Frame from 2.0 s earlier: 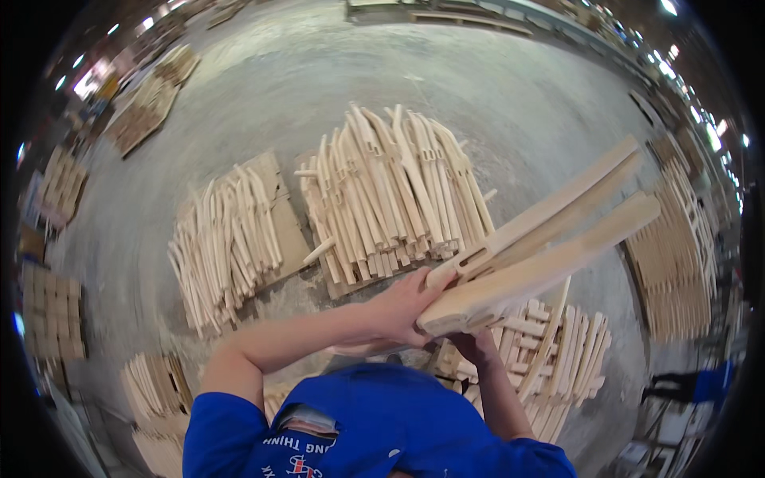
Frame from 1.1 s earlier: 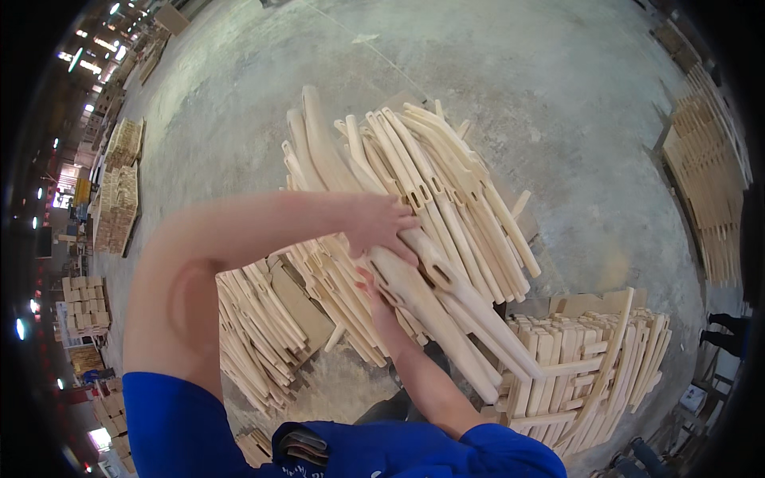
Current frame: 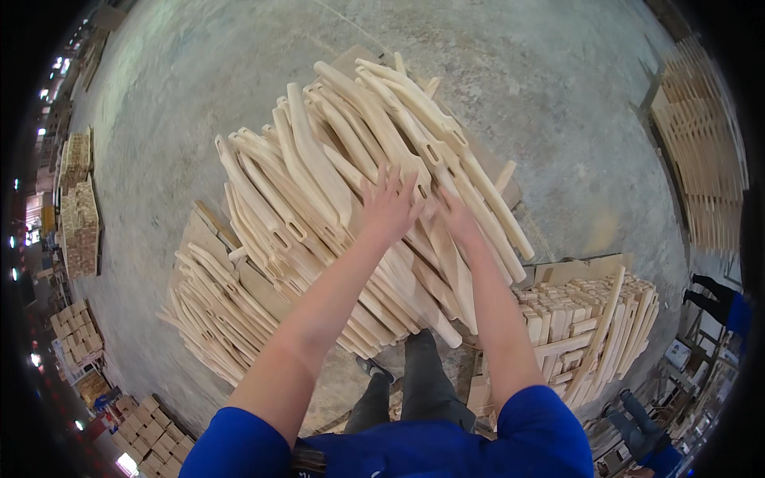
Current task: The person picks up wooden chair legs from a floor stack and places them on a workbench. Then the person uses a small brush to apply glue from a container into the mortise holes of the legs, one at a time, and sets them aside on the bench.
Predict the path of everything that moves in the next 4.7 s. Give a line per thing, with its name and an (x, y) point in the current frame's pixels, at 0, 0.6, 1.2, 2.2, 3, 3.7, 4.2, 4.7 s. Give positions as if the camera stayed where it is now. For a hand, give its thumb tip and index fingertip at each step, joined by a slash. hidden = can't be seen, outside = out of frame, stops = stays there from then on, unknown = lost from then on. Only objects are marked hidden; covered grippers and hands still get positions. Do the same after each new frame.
bundle of long curved wooden legs: (388, 201) (409, 200) (398, 200) (411, 189) (415, 187) (404, 187) (414, 194) (419, 203)
left hand: (420, 205)/(413, 172) (411, 272)/(416, 226) (320, 343)/(314, 329) (364, 341)/(359, 328) (378, 368)/(375, 356) (362, 371)/(360, 361) (363, 370)/(363, 363) (344, 388)/(343, 377)
right hand: (431, 206)/(442, 183) (463, 212)/(478, 193) (434, 277)/(446, 263) (452, 253)/(466, 241) (449, 188)/(478, 168) (445, 215)/(472, 192) (457, 211)/(480, 188) (460, 314)/(466, 304)

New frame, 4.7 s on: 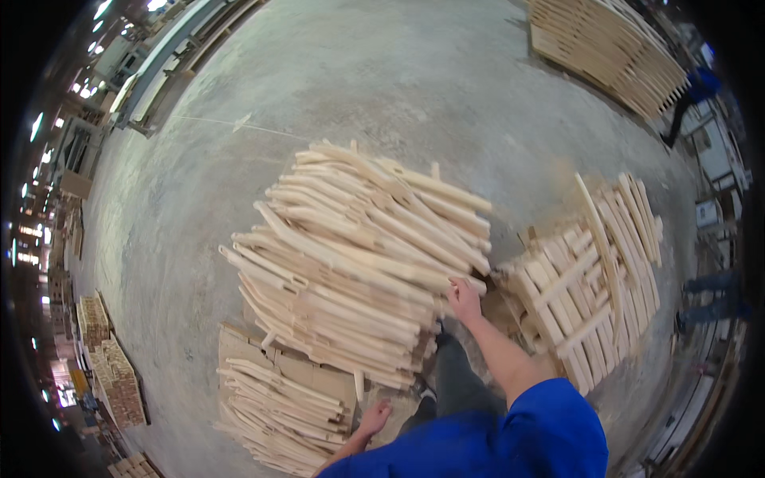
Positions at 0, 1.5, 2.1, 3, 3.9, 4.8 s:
left hand: (393, 401)/(390, 394) (404, 388)/(400, 384) (363, 416)/(357, 407) (516, 412)/(518, 401) (586, 416)/(586, 408) (548, 340)/(541, 341)
right hand: (449, 284)/(451, 275) (452, 275)/(457, 260) (489, 402)/(488, 404) (506, 475)/(500, 474) (513, 471)/(504, 468) (561, 389)/(553, 386)

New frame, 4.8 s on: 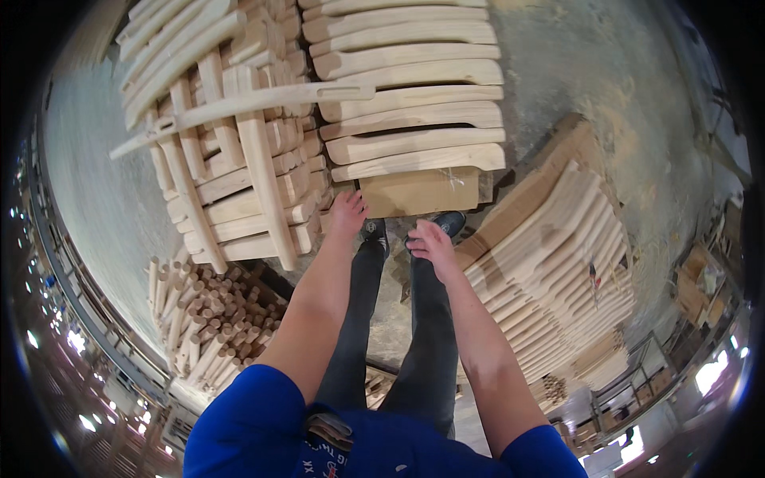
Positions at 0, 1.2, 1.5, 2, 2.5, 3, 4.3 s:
bundle of short wooden rails: hidden (485, 206) (555, 170) (536, 150) (538, 148) (549, 139) (595, 270)
left hand: (341, 189)/(350, 188) (455, 243)/(455, 226) (527, 214)/(515, 175) (529, 179)/(515, 167) (522, 172)/(505, 161) (533, 169)/(521, 156) (576, 291)/(562, 292)
right hand: (418, 226)/(415, 223) (477, 229)/(482, 220) (538, 209)/(528, 199) (520, 190)/(511, 185) (524, 179)/(512, 177) (532, 175)/(522, 175) (571, 288)/(559, 278)

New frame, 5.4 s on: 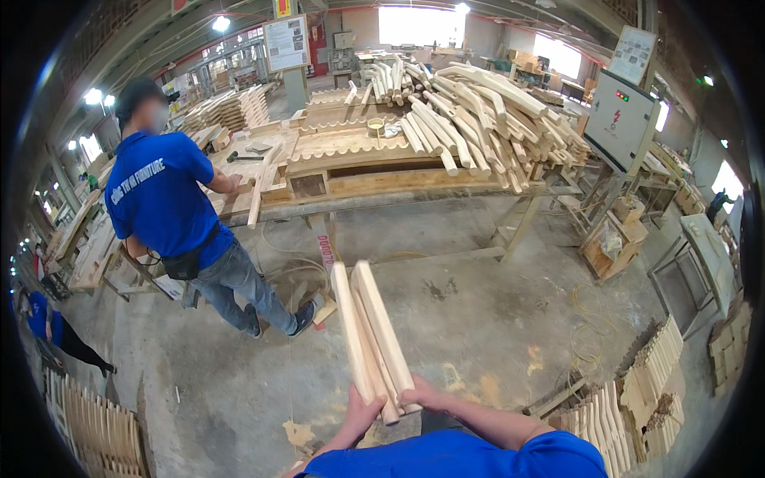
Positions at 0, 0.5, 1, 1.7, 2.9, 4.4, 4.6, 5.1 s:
bundle of short wooden rails: (374, 341) (430, 172) (455, 127) (444, 131) stops
long curved mortised chair leg: hidden hidden (490, 78) (486, 82) (387, 95) (305, 132) stops
long curved mortised chair leg: hidden hidden hidden hidden (448, 86) (311, 159) stops
left hand: (384, 398)/(368, 383) (435, 210)/(422, 194) (460, 136)/(449, 120) (426, 126)/(428, 120) (392, 113)/(389, 107) (282, 171)/(279, 158) (349, 133)/(352, 125) (487, 103)/(475, 108)
right hand: (399, 397)/(390, 379) (453, 206)/(444, 192) (471, 115)/(478, 105) (518, 111)/(524, 101) (461, 116)/(471, 98) (384, 152)/(386, 142) (505, 104)/(511, 95) (501, 113)/(499, 117)

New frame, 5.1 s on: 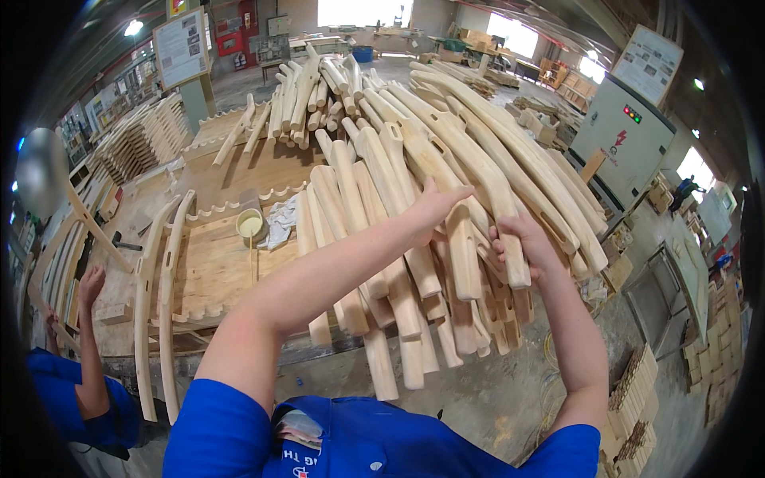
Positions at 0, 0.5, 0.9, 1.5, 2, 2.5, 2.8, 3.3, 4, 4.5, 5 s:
long curved mortised chair leg: (472, 161) (415, 75) (168, 206) (199, 274) (202, 275) (164, 305) (164, 305) (164, 305) (181, 300) (181, 293) (178, 305)
long curved mortised chair leg: hidden hidden (451, 112) (419, 157) (226, 211) (158, 278) (143, 200) (191, 283) (222, 293) (228, 295) (207, 311)
short slotted wooden rail: hidden hidden hidden hidden hidden hidden hidden (314, 230) (314, 230) (314, 230) (372, 202)
left hand: (472, 189)/(437, 180) (307, 91)/(338, 30) (167, 238)/(160, 214) (202, 272)/(195, 259) (202, 264)/(191, 253) (115, 276)/(111, 241) (143, 259)/(138, 241) (197, 314)/(177, 285) (212, 348)/(195, 315) (212, 331)/(191, 296) (322, 292)/(309, 275)
right hand: (503, 220)/(493, 219) (614, 233)/(621, 189) (508, 167)/(517, 140) (454, 234)/(460, 205) (302, 381)/(333, 283) outside/(294, 319) (210, 283)/(216, 262) (213, 359)/(214, 323) (241, 344)/(237, 333) (251, 350)/(255, 345) (404, 253)/(418, 224)

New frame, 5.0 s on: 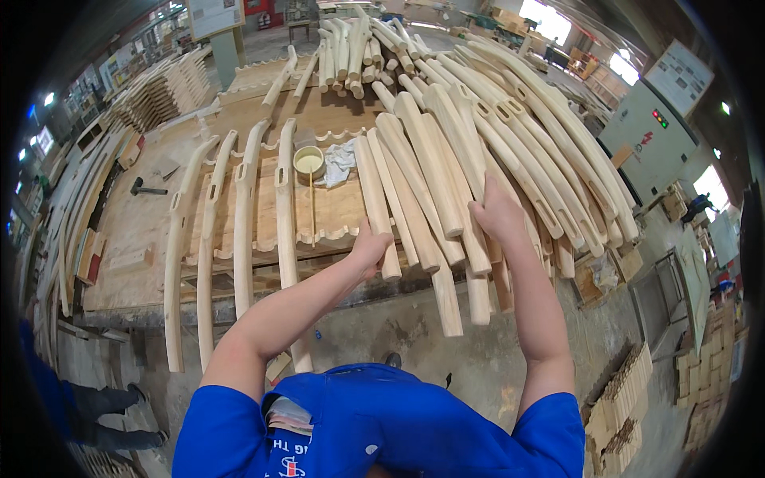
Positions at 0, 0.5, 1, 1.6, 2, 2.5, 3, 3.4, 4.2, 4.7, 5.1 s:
short slotted wooden rail: (375, 203) (242, 143) (124, 167) (149, 222) (185, 225) (183, 264) (166, 256) (159, 258) (96, 200) (146, 260) (152, 291)
short slotted wooden rail: (466, 149) (481, 85) (299, 104) (228, 279) (290, 288) (303, 320) (367, 244) (376, 254) (343, 299) (342, 358) (323, 377)
left hand: (394, 232)/(377, 216) (268, 161)/(267, 141) (132, 139)/(134, 135) (194, 194)/(199, 189) (190, 218)/(191, 209) (194, 229)/(195, 233) (166, 227)/(165, 229) (110, 254)/(109, 247) (63, 177)/(34, 225) (160, 269)/(138, 258) (193, 297)/(163, 272)
right hand: (478, 203)/(491, 180) (493, 105)/(465, 94) outside (100, 220)/(103, 213) (133, 285)/(147, 275) (208, 345)/(222, 335) (371, 164)/(356, 181) (361, 194)/(364, 173) (366, 251)/(370, 227) (402, 341)/(422, 298) (386, 382)/(396, 335)

